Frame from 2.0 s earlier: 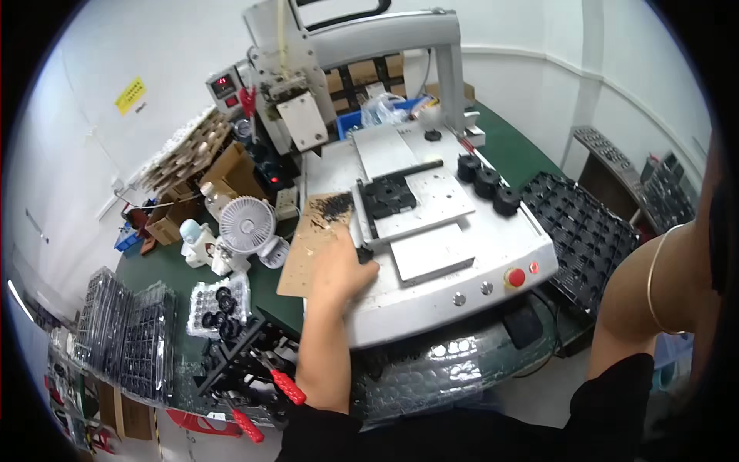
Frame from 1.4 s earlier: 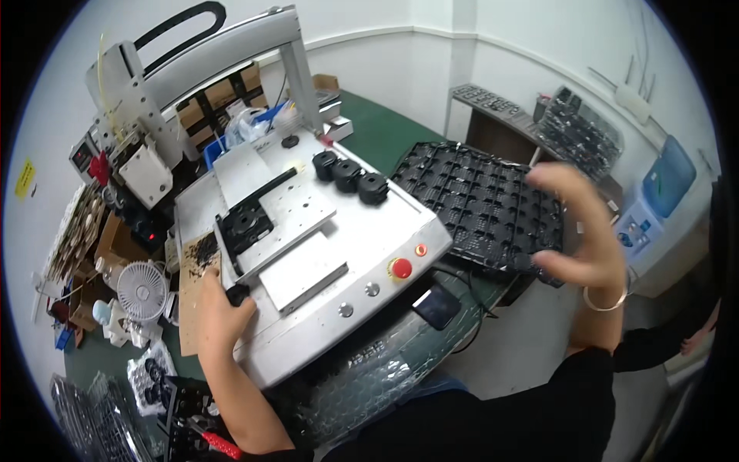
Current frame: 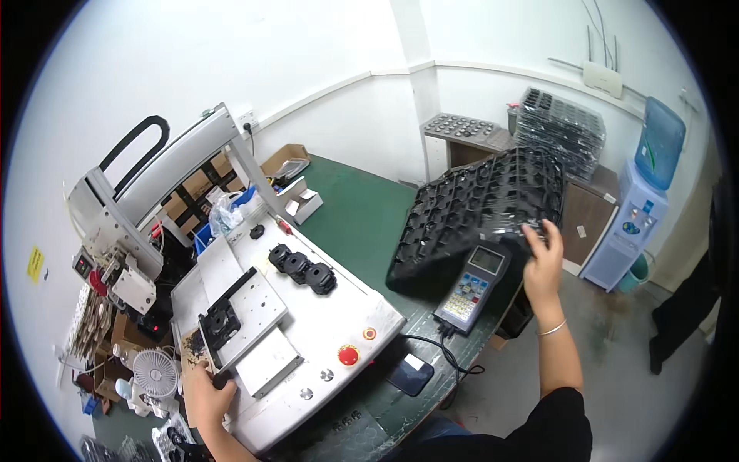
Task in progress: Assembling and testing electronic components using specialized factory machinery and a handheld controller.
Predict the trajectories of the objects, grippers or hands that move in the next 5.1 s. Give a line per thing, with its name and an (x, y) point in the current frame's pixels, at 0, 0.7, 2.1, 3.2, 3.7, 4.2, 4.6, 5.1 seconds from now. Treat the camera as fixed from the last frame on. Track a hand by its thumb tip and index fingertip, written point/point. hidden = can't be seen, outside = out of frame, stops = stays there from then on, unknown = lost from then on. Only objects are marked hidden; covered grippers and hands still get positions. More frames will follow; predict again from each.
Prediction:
black plastic compartment tray: (479, 214) (399, 225) (376, 236) stops
gray handheld controller: (473, 286) (473, 286) (468, 286) (194, 343) (205, 344) (189, 353) (201, 335) (194, 334)
left hand: (227, 384)/(205, 366) (235, 385)/(211, 363) (235, 385)/(211, 364) (228, 364)/(210, 324) (264, 372)/(223, 323) unknown
right hand: (539, 253)/(530, 229) (387, 287)/(393, 271) (461, 293)/(507, 266) (251, 359)/(246, 307) (249, 352)/(247, 313) (246, 359)/(246, 318) (252, 344)/(258, 299) (256, 366)/(258, 284)

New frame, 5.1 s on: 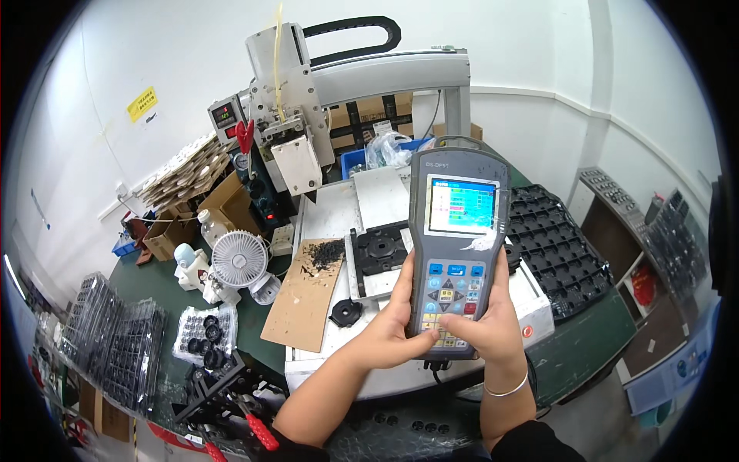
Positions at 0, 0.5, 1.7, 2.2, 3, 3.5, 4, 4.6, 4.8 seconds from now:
gray handheld controller: (456, 252) (463, 254) (615, 332) (604, 337) stops
cardboard sheet with black glue residue: (305, 293) (305, 293) (305, 293) (305, 293) (313, 288) (316, 271) (295, 269) (306, 293) (306, 293)
round black watch case: (345, 313) (345, 313) (345, 313) (352, 313) (366, 339) (366, 339) (366, 339) (364, 343) (411, 435)
clear plastic sticker sheet: (413, 437) (413, 437) (413, 437) (413, 437) (413, 437) (413, 437) (413, 437) (394, 436) (436, 457)
left hand: (436, 330)/(413, 248) (439, 345)/(417, 255) (365, 336)/(331, 299) (360, 325)/(327, 285) (331, 318)/(275, 287) (329, 304)/(273, 278) (317, 301)/(265, 286) (378, 370)/(348, 321) (411, 446)/(395, 399)
right hand: (447, 315)/(483, 234) (459, 292)/(467, 253) (620, 337)/(618, 337) (573, 353)/(581, 339) (450, 389)/(451, 361) (466, 396)/(470, 365) (529, 358)/(535, 328) (447, 427)/(444, 420) (437, 434)/(433, 423)

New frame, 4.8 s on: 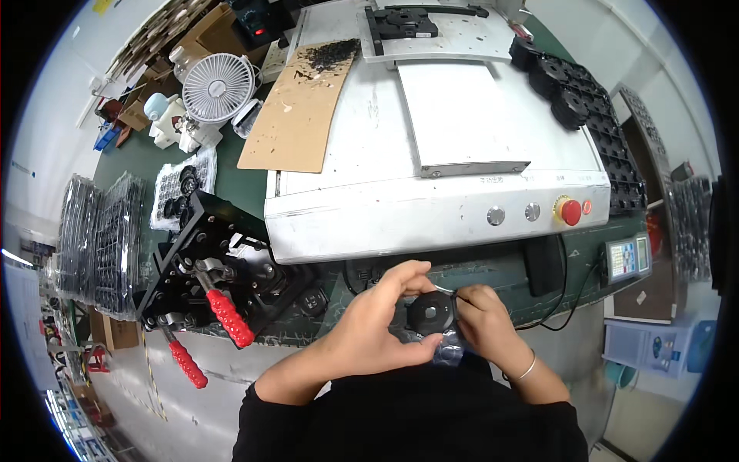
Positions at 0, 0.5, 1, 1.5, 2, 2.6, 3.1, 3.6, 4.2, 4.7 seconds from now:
round black watch case: (431, 313) (408, 314) (421, 304) (417, 324) (419, 323) (349, 337) hidden hidden hidden hidden
red-handled toggle clamp lever: (188, 364) (188, 364) (188, 364) (188, 364) (188, 364) (188, 364) (200, 358) (121, 282) stops
red-handled toggle clamp lever: (230, 318) (230, 318) (230, 318) (230, 318) (230, 318) (230, 318) (162, 247) (151, 223) stops
clear plastic sticker sheet: (445, 341) (428, 331) (377, 350) stops
left hand: (434, 334)/(422, 260) (419, 327)/(399, 279) (426, 322)/(406, 269) (428, 340)/(408, 295) (427, 339)/(413, 307) (362, 349)/(310, 333) (241, 373)/(190, 362) (185, 333)/(174, 318) (249, 325)/(233, 291) (283, 365)/(259, 321)
right hand: (455, 313)/(454, 299) (462, 316)/(454, 304) (496, 307)/(497, 303) (435, 325)/(438, 319) (425, 325)/(429, 317) (353, 334)/(355, 321) (151, 249)/(135, 236) (290, 297)/(286, 279) (284, 293)/(279, 254) (308, 335)/(281, 295)

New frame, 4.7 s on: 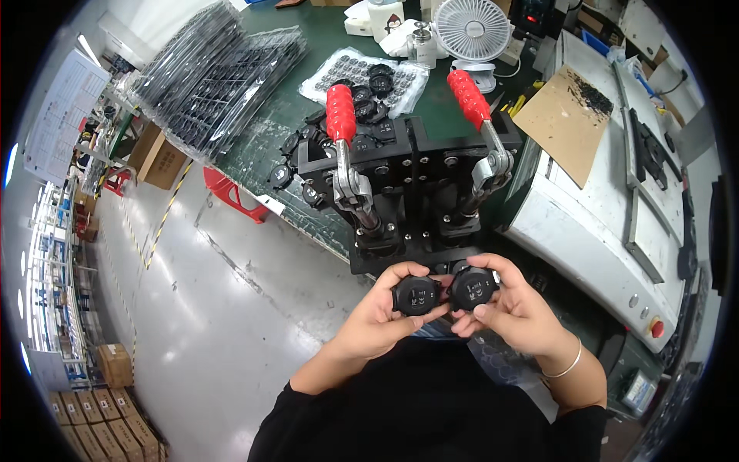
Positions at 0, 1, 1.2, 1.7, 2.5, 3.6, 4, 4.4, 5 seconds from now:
round black watch case: (651, 150) (651, 150) (651, 150) (651, 150) (651, 150) (651, 150) (651, 150) (646, 138) (633, 113)
round black watch case: hidden hidden hidden hidden hidden hidden hidden (683, 264) (644, 146)
left hand: (424, 322)/(425, 265) (420, 298)/(422, 274) (428, 301)/(427, 273) (391, 272)/(381, 249) (376, 261)/(385, 232) (467, 339)/(426, 326) (649, 333)/(655, 311) (656, 163)/(649, 135) (646, 125)/(616, 74)
right hand: (477, 308)/(470, 256) (468, 296)/(465, 262) (474, 283)/(474, 244) (470, 245)/(450, 217) (475, 292)/(457, 248) (524, 460)/outside unknown

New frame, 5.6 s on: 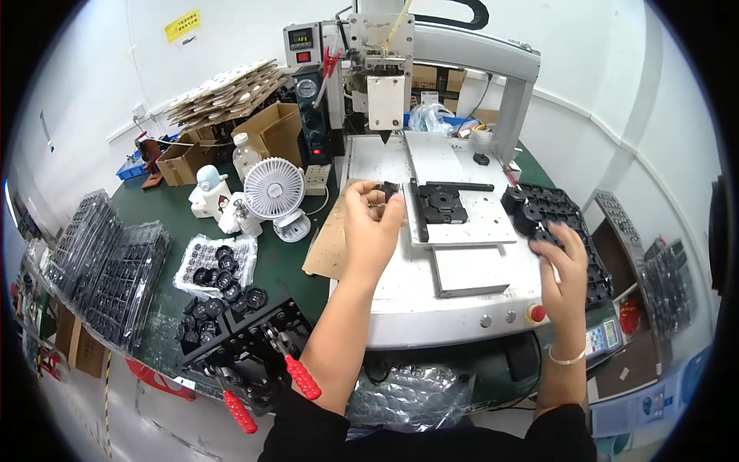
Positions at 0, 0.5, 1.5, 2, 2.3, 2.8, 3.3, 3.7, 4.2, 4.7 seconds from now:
round black watch case: (386, 195) (440, 292) (421, 399) (422, 392) (429, 393) (429, 403) (435, 395) (423, 399) (361, 378) hidden
round black watch case: hidden hidden hidden hidden hidden hidden hidden (542, 244) (543, 236) (516, 203)
clear plastic sticker sheet: (412, 395) (412, 395) (435, 387) (442, 394) (420, 389) stops
left hand: (396, 195)/(373, 184) (455, 307)/(426, 257) (434, 410)/(426, 375) (434, 401)/(425, 370) (440, 400)/(434, 366) (445, 410)/(437, 380) (435, 409)/(437, 389) (434, 408)/(425, 383) (393, 382)/(386, 371) (444, 192)/(423, 170)
right hand: (536, 264)/(534, 231) (552, 329)/(559, 304) (477, 382)/(474, 373) (480, 378)/(476, 374) (482, 393)/(481, 391) (445, 397)/(449, 392) (440, 395)/(448, 390) (438, 395)/(432, 388) (540, 237)/(552, 225) (505, 209)/(521, 199)

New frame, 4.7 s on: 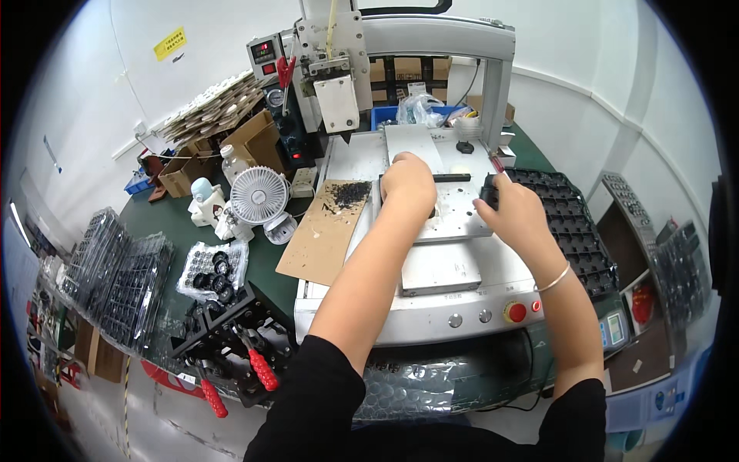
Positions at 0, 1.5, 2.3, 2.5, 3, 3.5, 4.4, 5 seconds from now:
cardboard sheet with black glue residue: (323, 230) (323, 230) (337, 199) (320, 206) (328, 236) stops
round black watch case: hidden (376, 272) (390, 282) (390, 282) (389, 276) (419, 371) (399, 391) (385, 402)
round black watch case: (490, 194) (404, 197) stops
left hand: (419, 188)/(396, 168) (378, 280)/(359, 242) (350, 222)/(306, 204) (345, 227)/(300, 214) (397, 295)/(377, 254) (433, 391)/(416, 356) (404, 407)/(391, 367) (396, 412)/(377, 380)
right hand: (482, 201)/(499, 190) (458, 354)/(464, 322) (529, 332)/(548, 299) (529, 338)/(545, 306) (474, 363)/(472, 352) (436, 368)/(424, 360) (425, 395)/(421, 380) (395, 397)/(395, 393)

